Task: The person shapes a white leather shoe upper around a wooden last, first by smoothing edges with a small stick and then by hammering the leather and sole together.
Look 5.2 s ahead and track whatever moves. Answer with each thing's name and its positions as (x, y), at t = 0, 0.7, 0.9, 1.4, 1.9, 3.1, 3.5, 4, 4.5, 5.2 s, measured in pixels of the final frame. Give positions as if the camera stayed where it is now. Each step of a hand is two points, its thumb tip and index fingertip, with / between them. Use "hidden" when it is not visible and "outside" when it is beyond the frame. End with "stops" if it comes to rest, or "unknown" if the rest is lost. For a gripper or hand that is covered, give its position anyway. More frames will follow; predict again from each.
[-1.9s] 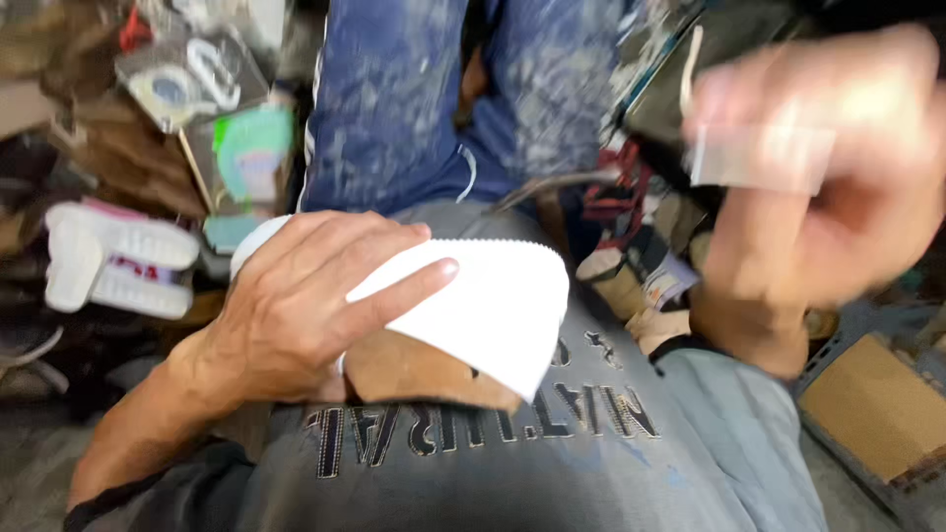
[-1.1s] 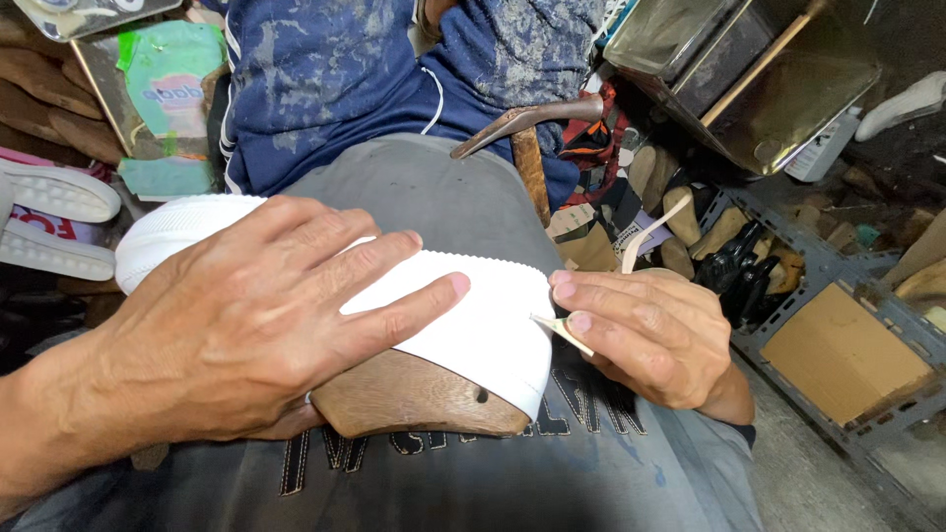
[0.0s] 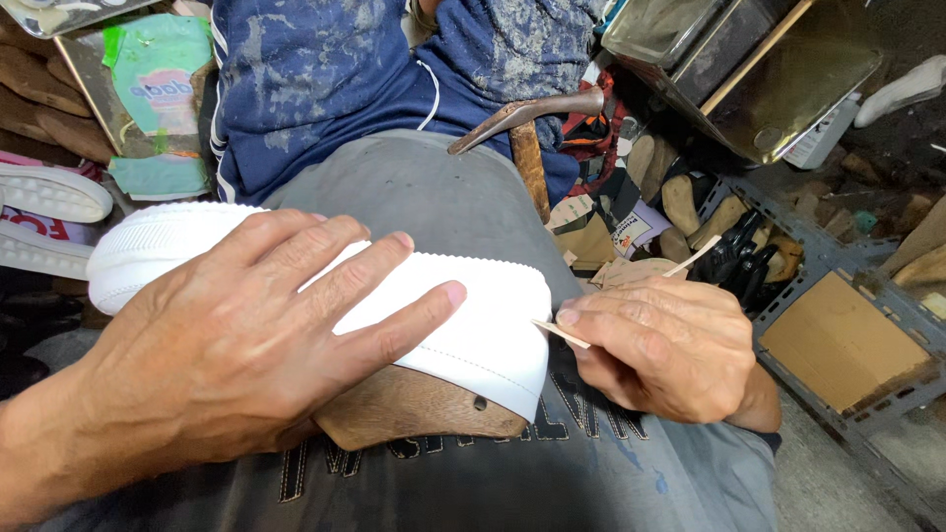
white shoe on wooden last: (377, 318) (359, 309) (353, 310) (338, 311) (333, 309) (338, 306) (345, 303) stops
thin beige strip: (650, 284) (657, 292) (656, 288) (656, 305) (647, 305) (658, 311) (670, 333) (632, 310) (619, 291) (662, 307)
left hand: (365, 330)/(450, 292) (370, 332)/(457, 296) (375, 343)/(458, 301) (384, 346)/(445, 297) (383, 346)/(420, 307) (376, 336)/(421, 300) (371, 330)/(417, 300) (383, 328)/(425, 301) (385, 327)/(430, 297) (375, 323)/(419, 294)
right hand: (576, 357)/(568, 328) (556, 360)/(542, 326) (551, 357)/(537, 329) (534, 356)/(532, 332) (523, 372)/(499, 325) (539, 359)/(529, 325) (608, 394)/(601, 346) (535, 352)/(521, 317) (506, 345)/(484, 315) (543, 346)/(533, 316)

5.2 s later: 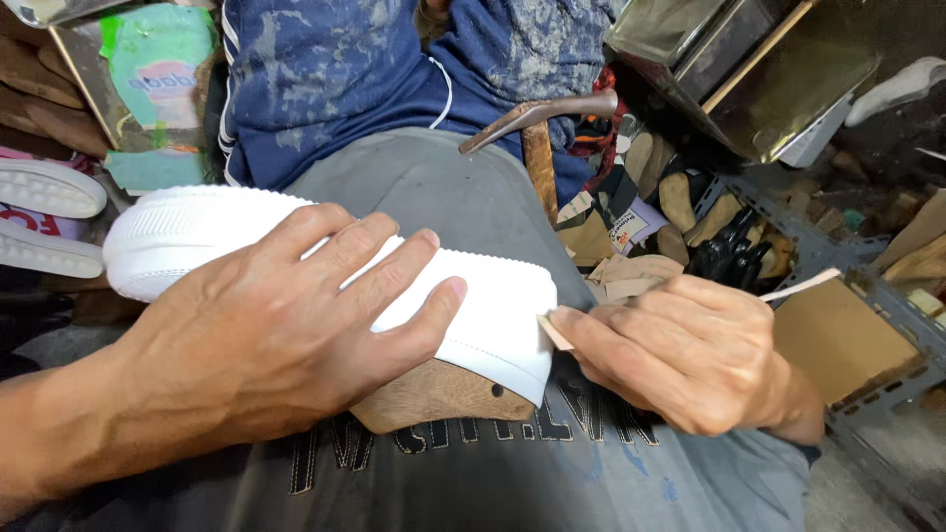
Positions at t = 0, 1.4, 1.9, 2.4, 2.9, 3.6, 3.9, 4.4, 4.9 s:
white shoe on wooden last: (370, 300) (412, 295) (393, 239) (403, 218) outside (609, 223) (593, 163) outside outside
cobbler's hammer with wooden handle: (535, 130) (535, 130) (535, 130) (535, 130) (535, 130) (535, 130) (535, 130) (547, 136) (649, 136)
left hand: (404, 325)/(447, 295) (393, 305)/(448, 276) (426, 268)/(464, 238) (442, 246)/(478, 222) (438, 67)/outside (537, 291)/(607, 263) (548, 210)/(598, 196) outside outside
right hand: (573, 348)/(562, 317) (824, 218)/(750, 205) (563, 170)/(555, 166) (602, 235)/(629, 142) (535, 174)/(567, 173) (637, 324)/(766, 104) (640, 215)/(673, 163) (559, 122)/(577, 90) (684, 129)/(633, 120)

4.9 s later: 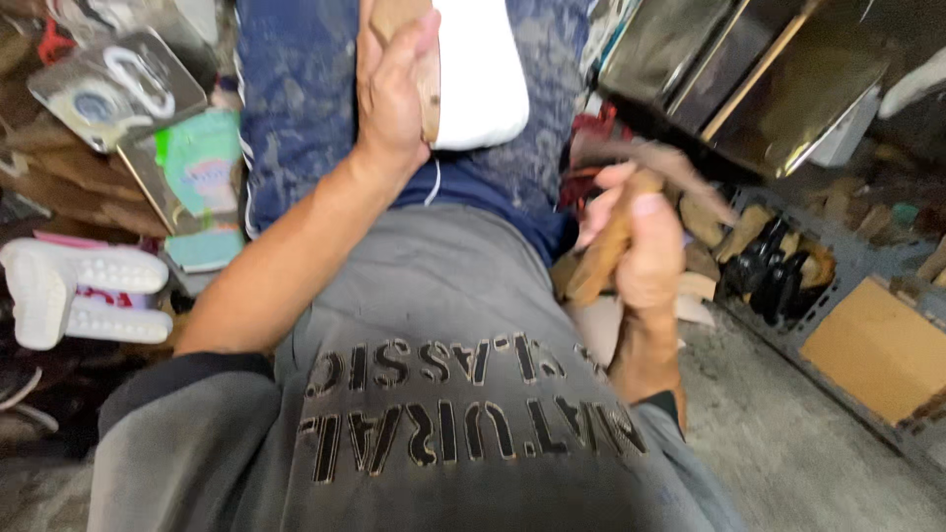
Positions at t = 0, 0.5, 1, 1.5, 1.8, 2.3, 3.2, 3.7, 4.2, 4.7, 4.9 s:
white shoe on wooden last: (466, 66) (462, 70) (467, 67) (467, 64) (456, 53) (454, 61) (459, 70) (450, 78) (455, 95) (455, 119) (478, 161)
cobbler's hammer with wooden handle: (636, 185) (549, 160) (562, 152) (580, 141) (571, 133) (564, 142) (651, 148) (564, 114) (562, 164) hidden hidden
left hand: (430, 27)/outside (430, 29)/outside (430, 24)/outside (434, 22)/outside (430, 23)/outside (426, 28)/outside (418, 23)/(417, 2) (422, 39)/(412, 22) (407, 102)/outside (398, 123)/outside (414, 201)/outside
right hand: (642, 198)/(601, 188) (516, 165)/(495, 132) (515, 158)/(498, 128) (519, 158)/(492, 128) (517, 154)/(496, 115) (512, 164)/(492, 128) (604, 182)/(594, 171) (485, 143)/(444, 130) (520, 196)/(527, 225) (563, 195)/(546, 219) (579, 184)/(557, 207)

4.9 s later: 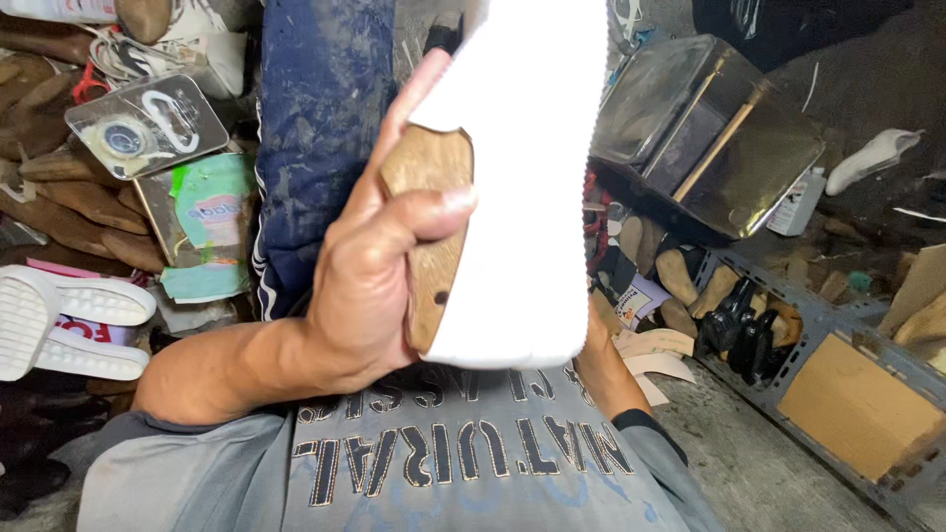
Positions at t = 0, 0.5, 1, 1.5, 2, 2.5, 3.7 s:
white shoe on wooden last: (503, 185) (526, 200) (457, 292) (448, 302) (452, 305) (452, 308) (447, 286)
cobbler's hammer with wooden handle: hidden hidden (623, 400) (569, 363) (566, 355) (550, 403) (609, 357)
left hand: (457, 207)/(437, 65) (486, 217)/(508, 118) (449, 268)/(474, 232) (452, 284)/(466, 234) (453, 285)/(474, 247) (459, 290)/(481, 248) (436, 271)/(462, 230)
right hand: (569, 231)/(549, 251) (647, 250)/(615, 264) (582, 401)/(575, 399) (519, 376)/(530, 378) (533, 376)/(534, 372) (511, 397)/(520, 388) (536, 317)/(564, 348)

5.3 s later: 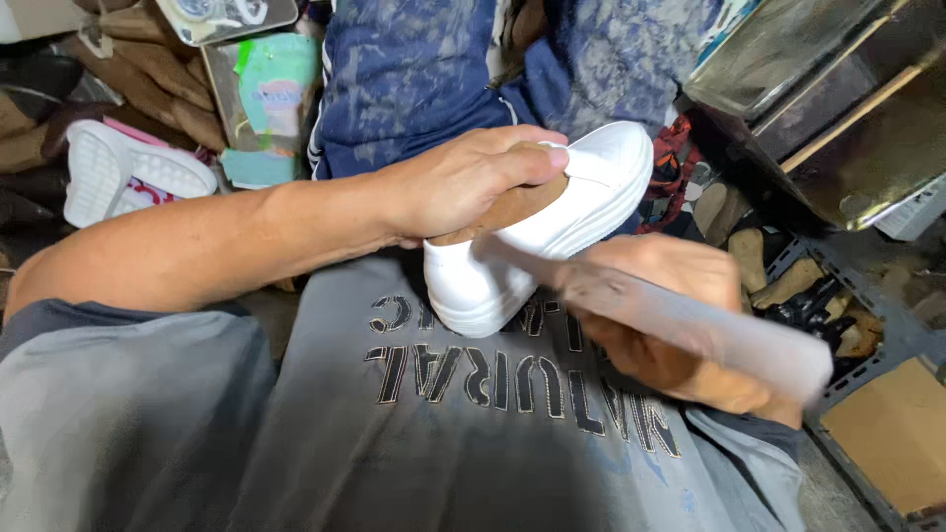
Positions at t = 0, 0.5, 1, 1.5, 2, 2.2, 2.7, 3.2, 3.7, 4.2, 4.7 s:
white shoe on wooden last: (535, 222) (563, 109) (593, 41) (604, 48) (617, 32) (609, 34) (609, 21) (624, 13) (635, 3) (625, 16) (637, 6)
cobbler's hammer with wooden handle: (636, 307) (855, 218) (927, 359) (750, 173) (727, 121) (706, 118) outside (748, 146) (740, 129) (780, 86) (768, 100)
left hand: (562, 161)/(570, 150) (515, 88)/outside outside outside outside outside outside outside outside outside outside
right hand: (593, 308)/(584, 314) (797, 226)/(753, 237) (877, 348)/(900, 313) (699, 170)/(732, 148) (680, 120)/(707, 80) (664, 128)/(689, 75) outside (692, 125)/(725, 75) (684, 92)/(708, 55) (687, 74)/(695, 41) (692, 76)/(705, 39)

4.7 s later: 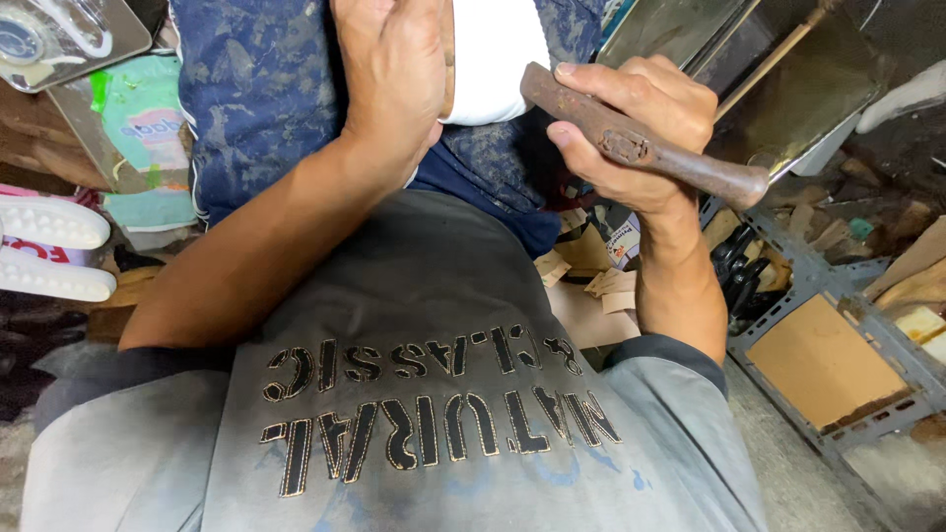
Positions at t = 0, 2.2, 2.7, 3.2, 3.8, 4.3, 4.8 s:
white shoe on wooden last: (491, 56) (457, 77) (471, 59) (479, 50) (469, 35) (502, 52) (521, 10)
cobbler's hammer with wooden handle: (633, 145) (817, 132) (728, 68) (670, 151) (584, 156) (790, 235) (644, 178)
left hand: outside/(425, 9) outside outside outside outside (471, 127)/(455, 2) (490, 69)/outside
right hand: (559, 124)/(565, 84) (705, 128)/(716, 123) (633, 93)/(597, 129) (617, 168)/(577, 180) (558, 175)/(555, 167) (733, 228)/(700, 194) (609, 177)/(614, 161)

